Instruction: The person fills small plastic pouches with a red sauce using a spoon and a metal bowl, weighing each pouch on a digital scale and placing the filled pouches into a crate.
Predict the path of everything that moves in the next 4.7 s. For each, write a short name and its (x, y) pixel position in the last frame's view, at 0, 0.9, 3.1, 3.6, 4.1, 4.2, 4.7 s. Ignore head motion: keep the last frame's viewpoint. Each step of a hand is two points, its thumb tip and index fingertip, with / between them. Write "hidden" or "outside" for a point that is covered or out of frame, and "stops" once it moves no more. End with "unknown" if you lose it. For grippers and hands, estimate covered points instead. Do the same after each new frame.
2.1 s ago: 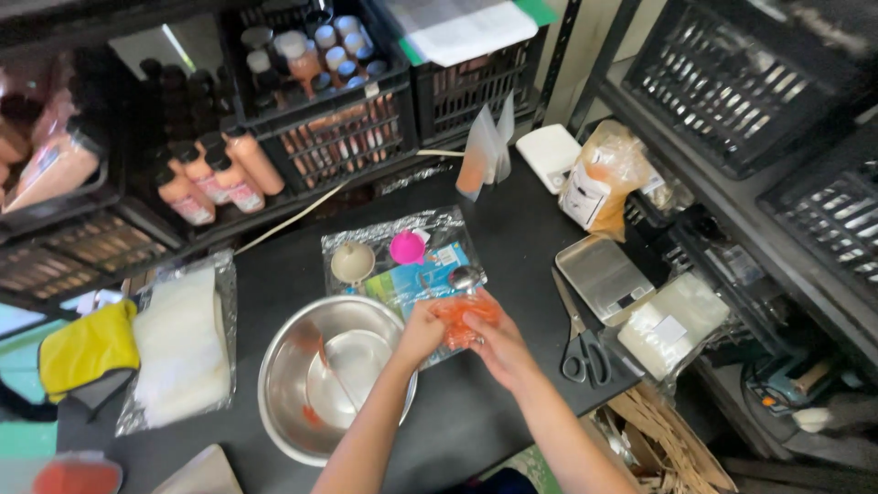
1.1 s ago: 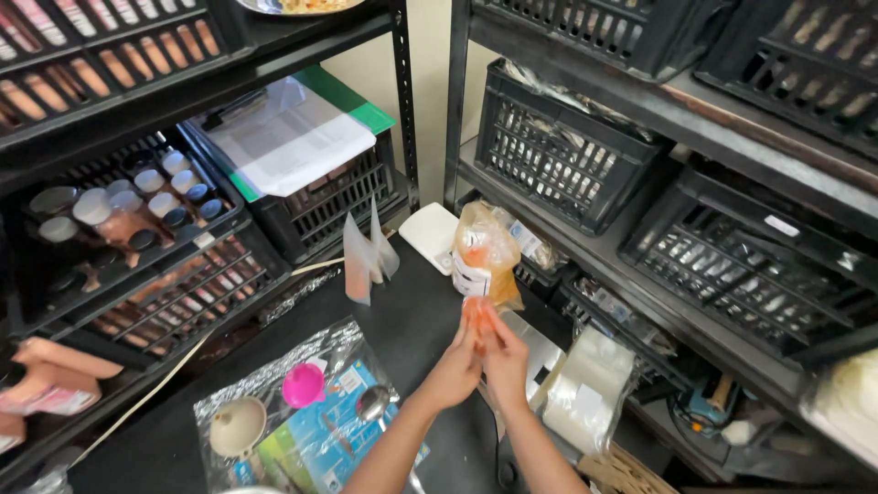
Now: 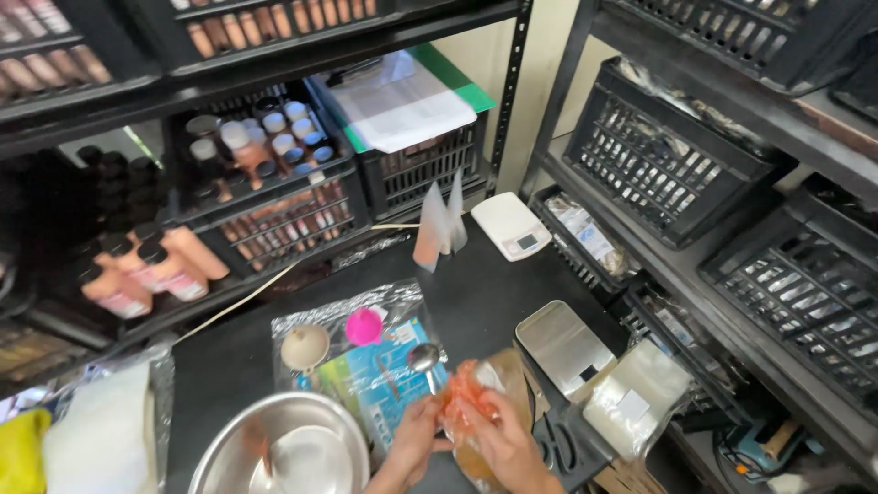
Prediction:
small plastic bag of red-orange powder: (462, 398) (444, 462) (558, 238) (558, 238) hidden hidden hidden
large labelled bag of yellow-orange powder: (494, 419) (476, 462) (573, 264) stops
red-stained metal spoon: (266, 468) (266, 468) (266, 468) (266, 468) (266, 468) (266, 468) (299, 465)
left hand: (440, 403)/(442, 415) (424, 448)/(430, 468) (389, 453)/(403, 423) outside outside outside outside
right hand: (478, 428)/(467, 407) (461, 475)/(451, 465) (480, 358)/(484, 324) outside (283, 474)/(281, 454) (284, 483)/(319, 447) (307, 473)/(316, 484)

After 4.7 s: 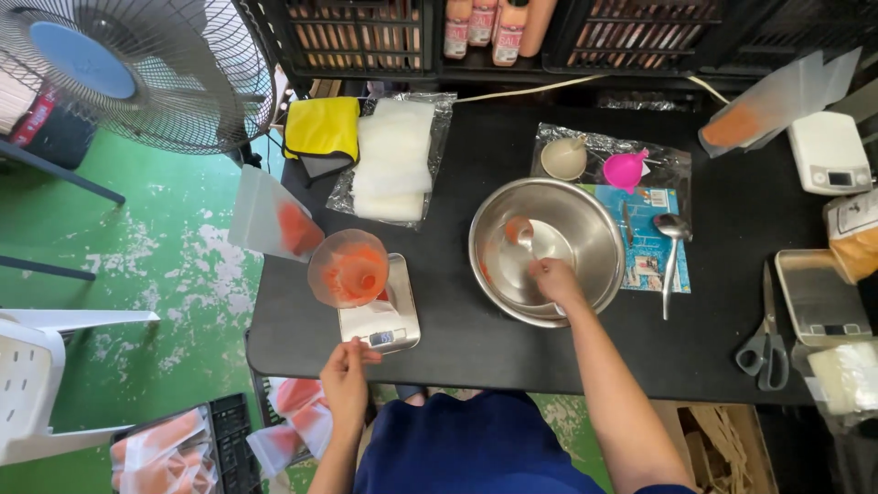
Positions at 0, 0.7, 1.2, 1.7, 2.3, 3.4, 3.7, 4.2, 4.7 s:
red-stained metal spoon: (532, 252) (534, 256) (534, 256) (534, 256) (537, 226) (405, 277) (404, 274) (410, 270) (406, 290)
translucent funnel with red residue: (348, 269) (348, 269) (363, 259) (370, 268) (366, 272) (372, 270) (373, 273) (373, 271) (379, 269)
left hand: (353, 338)/(371, 353) (394, 330)/(293, 268) (408, 296)/(309, 255) (412, 300)/(305, 262) (404, 315)/(278, 276) (394, 306)/(305, 237) (396, 310)/(307, 241) (394, 308)/(312, 240) (403, 301)/(333, 248)
right hand: (531, 263)/(529, 274) (391, 305)/(376, 234) (396, 289)/(398, 276) (404, 312)/(378, 260) (550, 257)/(540, 253) (432, 270)/(445, 278) (434, 269)/(443, 275) (441, 268)/(453, 272) (460, 306)/(446, 299)

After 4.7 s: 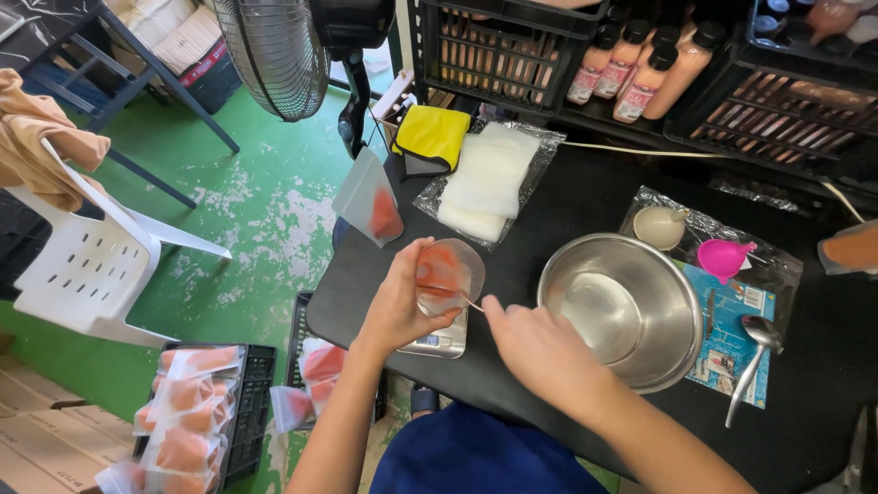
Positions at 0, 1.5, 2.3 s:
red-stained metal spoon: (466, 301) (453, 280) (633, 328)
translucent funnel with red residue: (447, 273) (436, 269) (453, 228)
left hand: (458, 310)/(417, 241) (454, 306)/(390, 226) (448, 226)/(399, 174)
right hand: (513, 332)/(500, 321) (483, 286)/(490, 305) (655, 361)/(650, 365)

